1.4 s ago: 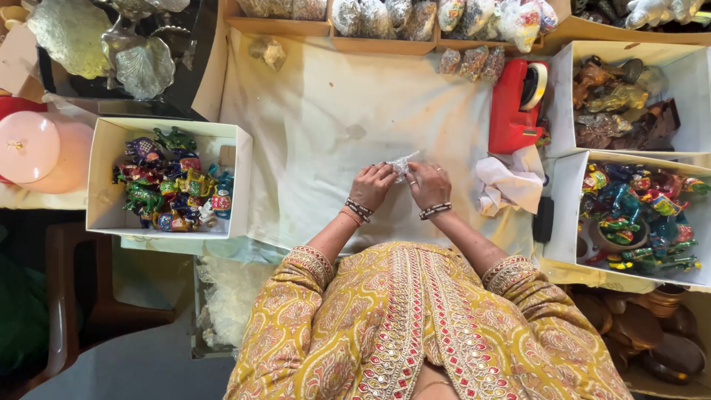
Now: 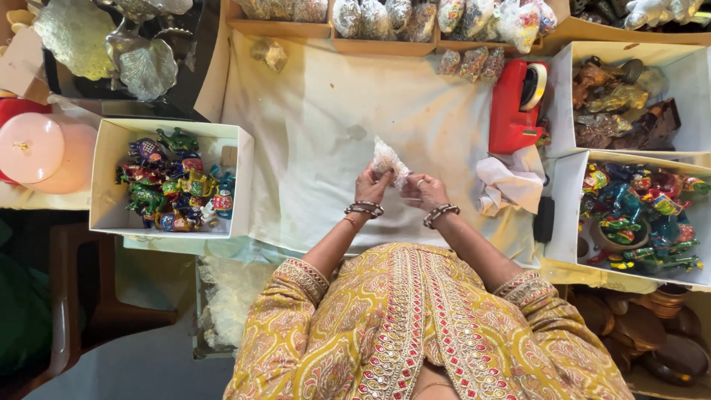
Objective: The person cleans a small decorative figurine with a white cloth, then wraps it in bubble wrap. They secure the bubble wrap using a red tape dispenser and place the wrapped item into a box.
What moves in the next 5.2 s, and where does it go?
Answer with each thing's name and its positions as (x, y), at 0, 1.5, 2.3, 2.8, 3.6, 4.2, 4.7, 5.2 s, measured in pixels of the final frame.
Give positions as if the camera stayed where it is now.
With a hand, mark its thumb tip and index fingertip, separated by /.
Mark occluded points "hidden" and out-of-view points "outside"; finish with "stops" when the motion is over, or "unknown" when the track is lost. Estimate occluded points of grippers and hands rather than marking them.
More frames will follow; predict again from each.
small figurine in bubble wrap: (388, 162) (402, 171) (398, 174) (401, 169) (412, 169) (411, 165) (417, 163) (411, 163)
left hand: (392, 171)/(390, 164) (401, 182)/(403, 174) (397, 181)/(397, 170) (400, 177)/(393, 159) (404, 177)/(402, 165) (397, 170)/(387, 167) (403, 177)/(397, 155) (410, 169)/(407, 149)
right hand: (411, 176)/(409, 180) (407, 169)/(418, 155) (407, 171)/(402, 165) (408, 167)/(414, 159) (426, 162)/(427, 157) (429, 158)/(433, 155) (435, 156)/(438, 151) (424, 158)/(428, 154)

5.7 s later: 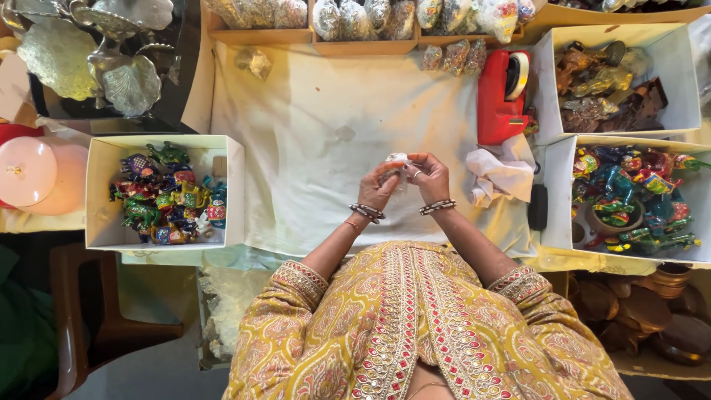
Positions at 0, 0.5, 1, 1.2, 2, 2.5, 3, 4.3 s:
small figurine in bubble wrap: (397, 166) (382, 178) (389, 180) (394, 178) (398, 179) (379, 186) stops
left hand: (396, 176)/(400, 163) (381, 179)/(383, 171) (388, 184)/(391, 177) (393, 185)/(395, 177) (396, 186)/(396, 174) (378, 187)/(377, 177) stops
right hand: (410, 166)/(410, 157) (499, 190)/(500, 174) (431, 168)/(431, 163) (406, 171)/(405, 168) (422, 170)/(423, 163) (532, 114)/(536, 113) (518, 111)/(518, 113) (524, 141)/(527, 142)

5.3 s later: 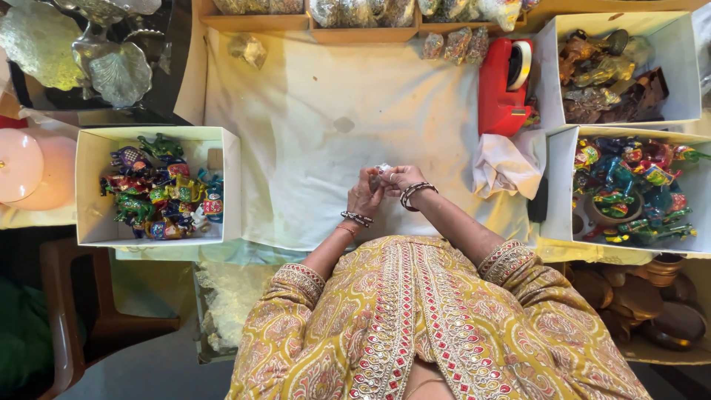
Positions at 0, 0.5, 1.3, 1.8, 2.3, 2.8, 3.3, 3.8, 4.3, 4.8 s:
small figurine in bubble wrap: (380, 176) (382, 174) (380, 180) (372, 168) (399, 168) (395, 170) (397, 174) (392, 171) stops
left hand: (383, 184)/(373, 170) (379, 183)/(381, 166) (376, 179)/(378, 165) (364, 163)/(365, 152) (391, 183)/(387, 166) (390, 180)/(388, 160) (394, 177)/(383, 160) (383, 168)/(381, 163) (385, 171)/(384, 166) (388, 171)/(387, 167)
right hand: (384, 172)/(385, 176) (383, 174)/(386, 178) (382, 178)/(389, 184) (387, 191)/(389, 171) (405, 166)/(404, 159) (402, 168)/(402, 164) (404, 179)/(396, 163) (410, 167)/(407, 160) (394, 179)/(394, 174) (398, 177)/(394, 168)

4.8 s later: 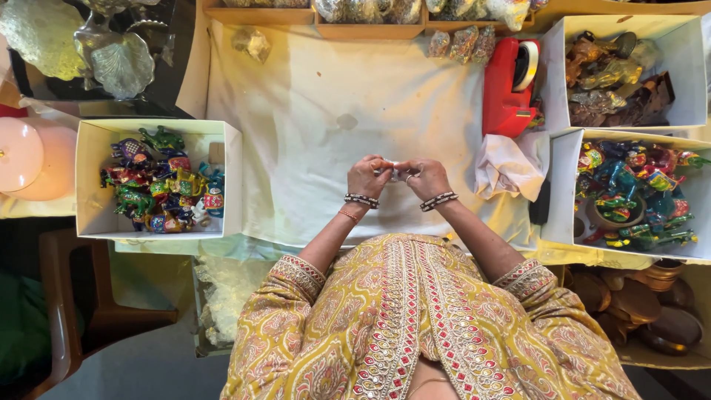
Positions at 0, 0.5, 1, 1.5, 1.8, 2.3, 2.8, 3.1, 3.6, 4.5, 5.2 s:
right hand: (400, 174)/(397, 166) (400, 174)/(402, 169) (402, 171)/(406, 169) (400, 177)/(406, 173) (398, 174)/(405, 172) (400, 177)/(391, 170) (418, 163)/(420, 161) (505, 121)/(508, 122) (512, 95)/(516, 100) (516, 115)/(514, 121) (407, 166)/(407, 168)

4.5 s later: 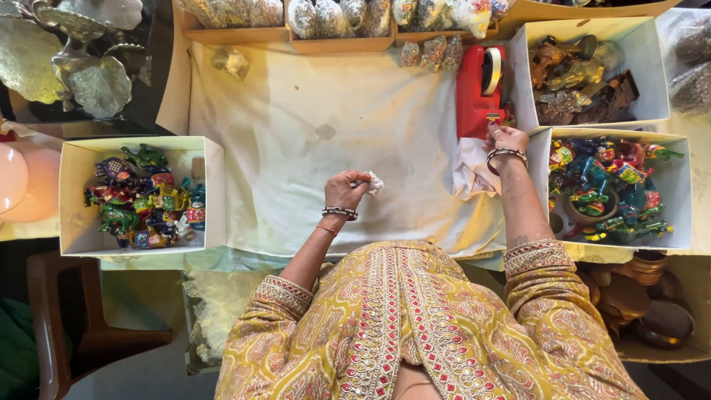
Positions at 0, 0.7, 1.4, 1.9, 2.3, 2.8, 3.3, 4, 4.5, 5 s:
small figurine in bubble wrap: (373, 183) (376, 186) (373, 188) (369, 184) (362, 183) (355, 172) (368, 175) (374, 186) (373, 181) (372, 176)
left hand: (367, 181)/(368, 177) (371, 185)/(372, 180) (364, 184)/(372, 174) (359, 179)/(365, 174) (367, 192)/(358, 170) (337, 168)/(348, 167) (351, 174)/(372, 183) (366, 198)/(376, 207) (362, 190)/(369, 197) (362, 188)/(368, 194)
right hand: (492, 121)/(490, 127) (388, 177)/(388, 178) (378, 184)/(384, 187) (373, 182)/(380, 185) (371, 172)/(377, 184) (396, 172)/(394, 185) (373, 186)/(375, 169) (393, 191)/(390, 191) (423, 183)/(422, 189) (425, 176)/(421, 180)

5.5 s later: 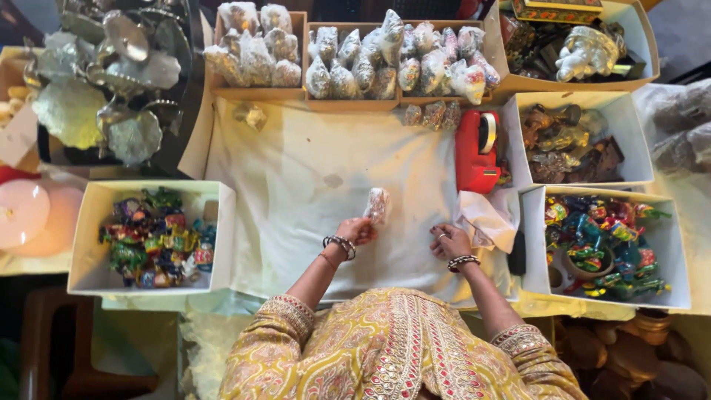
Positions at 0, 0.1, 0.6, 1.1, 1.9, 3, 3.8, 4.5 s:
small figurine in bubble wrap: (377, 206) (375, 188) (397, 129) (399, 127) (398, 127) (406, 119) stops
crumpled white cleaning cloth: (487, 221) (487, 221) (487, 221) (487, 221) (487, 221) (487, 221) (488, 215) (459, 217)
left hand: (367, 218)/(372, 223) (367, 202)/(372, 207) (390, 140)/(395, 145) (394, 135)/(397, 142) (395, 137)/(381, 122) (400, 132)/(388, 118) (364, 208)/(368, 204) (399, 214)/(393, 197)
right hand: (434, 227)/(431, 231) (436, 226)/(431, 230) (435, 227)/(432, 233) (438, 227)/(434, 233) (438, 223)/(434, 227) (440, 222)/(436, 227) (455, 219)/(459, 214) (476, 227)/(477, 223)

